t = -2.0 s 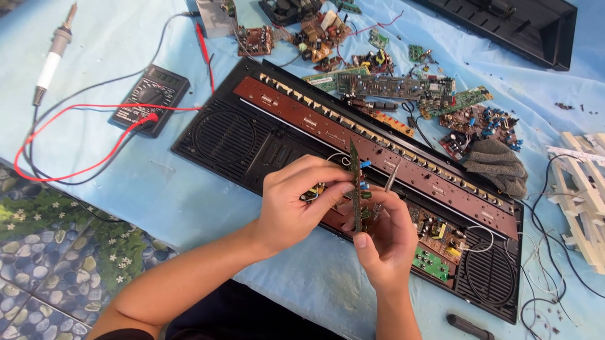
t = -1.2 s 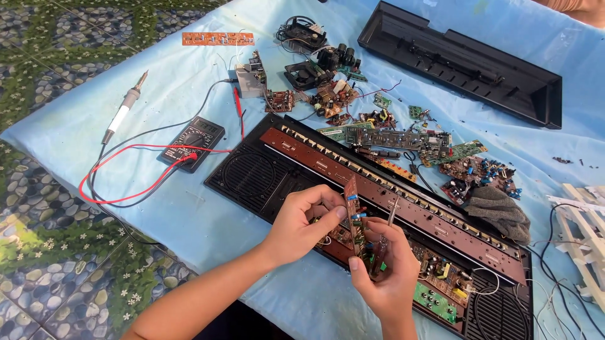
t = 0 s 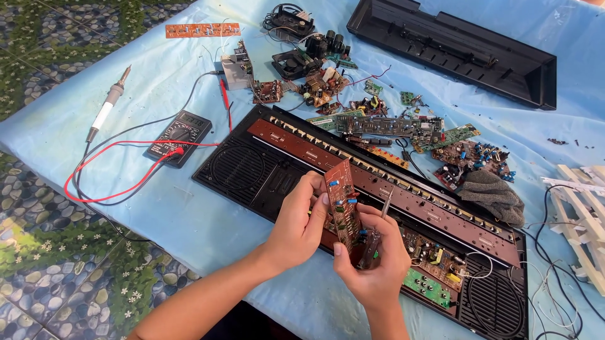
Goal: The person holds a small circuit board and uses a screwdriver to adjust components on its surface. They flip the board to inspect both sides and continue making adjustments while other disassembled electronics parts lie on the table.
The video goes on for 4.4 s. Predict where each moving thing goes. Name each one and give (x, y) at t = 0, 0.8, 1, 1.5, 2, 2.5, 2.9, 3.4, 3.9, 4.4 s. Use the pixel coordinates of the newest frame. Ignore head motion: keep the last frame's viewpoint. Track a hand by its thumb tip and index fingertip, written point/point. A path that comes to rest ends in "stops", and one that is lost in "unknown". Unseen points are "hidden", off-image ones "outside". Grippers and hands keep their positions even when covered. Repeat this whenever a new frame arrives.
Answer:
brown and green circuit board: (342, 205) (345, 204) (347, 208) (353, 223) (346, 223) (359, 219) (361, 212) (355, 207) (370, 203) (367, 210)
slim clear-handled screwdriver: (379, 228) (379, 221) (376, 213) (371, 207) (365, 213) (378, 207) (385, 208) (387, 212) (403, 215) (414, 226)
left hand: (326, 195)/(331, 197) (330, 191)/(332, 195) (333, 197)/(337, 200) (335, 199)/(335, 201) (321, 198)/(319, 199) (340, 209)/(335, 176) (350, 191)/(350, 188) (341, 194)/(342, 194) (363, 188)/(363, 193) (336, 199)/(336, 202)
right hand: (339, 242)/(362, 220) (346, 243)/(363, 216) (357, 246)/(362, 220) (371, 256)/(360, 225) (370, 256)/(355, 230) (378, 257)/(368, 226) (375, 254)/(371, 224) (366, 245)/(369, 216) (357, 238)/(385, 216) (351, 237)/(394, 220)

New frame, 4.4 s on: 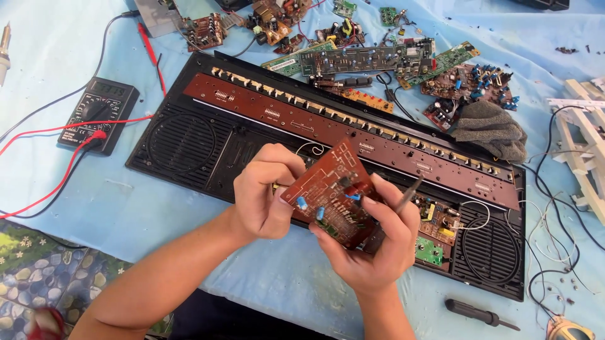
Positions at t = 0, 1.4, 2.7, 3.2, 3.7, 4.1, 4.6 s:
brown and green circuit board: (333, 195) (403, 178) (393, 194) (387, 192) (369, 181) (362, 186) (354, 181)
slim clear-handled screwdriver: (395, 208) hidden hidden hidden (387, 172) (380, 174) (376, 176)
left hand: (284, 193)/(291, 188) (301, 161)/(311, 160) (396, 174)/(403, 163) (394, 170)/(389, 164) (355, 161)/(357, 168) (344, 159)/(348, 164) (333, 146)/(329, 150)
right hand: (316, 229)/(369, 202) (401, 209)/(386, 177) (401, 226)/(381, 182) (381, 232)/(374, 193) (359, 231)/(366, 184) (355, 230)/(358, 187) (354, 233)/(354, 189)

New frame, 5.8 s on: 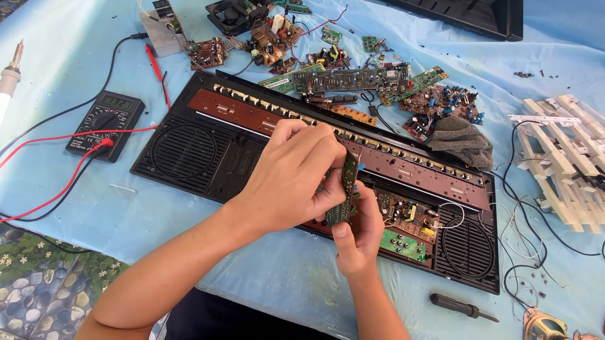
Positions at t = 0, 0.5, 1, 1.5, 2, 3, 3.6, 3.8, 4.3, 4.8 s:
brown and green circuit board: (344, 183) (343, 189) (347, 190) (352, 191) (359, 187) (365, 186) (368, 181) (367, 185) (368, 193) (365, 189)
left hand: (329, 165)/(332, 166) (330, 165)/(334, 168) (343, 159)/(340, 164) (348, 180)/(344, 160) (350, 207)/(362, 176) (366, 208)/(373, 172) (363, 207)/(371, 175) (367, 212)/(374, 178) (363, 219)/(380, 188) (353, 228)/(354, 169)
right hand: (341, 223)/(344, 182) (342, 229)/(344, 183) (348, 224)/(339, 191) (353, 227)/(342, 197) (363, 223)/(364, 175) (379, 230)/(358, 194) (373, 229)/(359, 188) (372, 231)/(361, 186) (374, 228)/(373, 176) (367, 228)/(356, 187)

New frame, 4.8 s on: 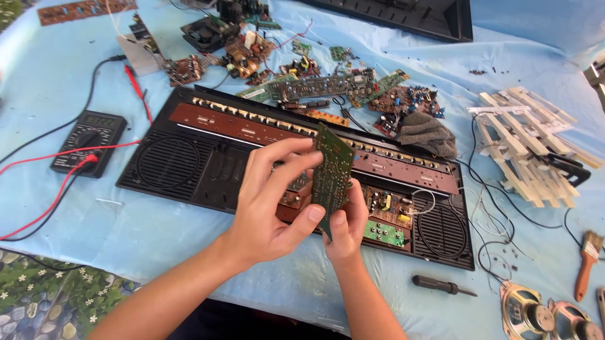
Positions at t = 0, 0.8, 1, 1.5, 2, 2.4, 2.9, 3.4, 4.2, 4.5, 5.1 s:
brown and green circuit board: (332, 178) (271, 177) (251, 177) (245, 178) (243, 180) (243, 184) (240, 178) (257, 191) (248, 183) (247, 184) (268, 175)
slim clear-handled screwdriver: hidden (310, 177) (298, 184) (289, 199) (264, 207) (281, 204) (312, 182) (333, 176) (324, 183) (323, 185) (343, 179)
left hand: (318, 208)/(317, 157) (267, 165)/(294, 160) (222, 147)/(269, 140) (187, 169)/(276, 149) (188, 177)/(273, 152) (189, 183)/(275, 164) (178, 169)/(255, 155) (206, 213)/(260, 167) (181, 173)/(261, 156) (181, 171)/(260, 155) (201, 168)/(260, 130)
right hand: (338, 215)/(328, 180) (267, 204)/(296, 167) (256, 212)/(284, 170) (288, 209)/(294, 195) (264, 208)/(267, 204) (280, 211)/(288, 201) (302, 196)/(301, 188) (323, 188)/(321, 186) (310, 200)/(310, 196) (308, 202)/(311, 199) (331, 183)/(331, 181)

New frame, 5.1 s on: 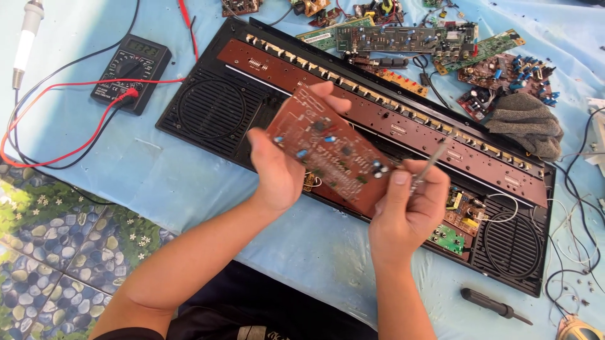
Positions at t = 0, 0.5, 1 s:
brown and green circuit board: (331, 151) (380, 162) (384, 164)
slim clear-handled screwdriver: (423, 172) (478, 166) (485, 165)
left hand: (254, 133)/(331, 91) (341, 131)/(353, 121) (360, 144)/(351, 129)
right hand: (406, 173)/(406, 170) (457, 168)/(458, 164) (456, 170)/(460, 168)

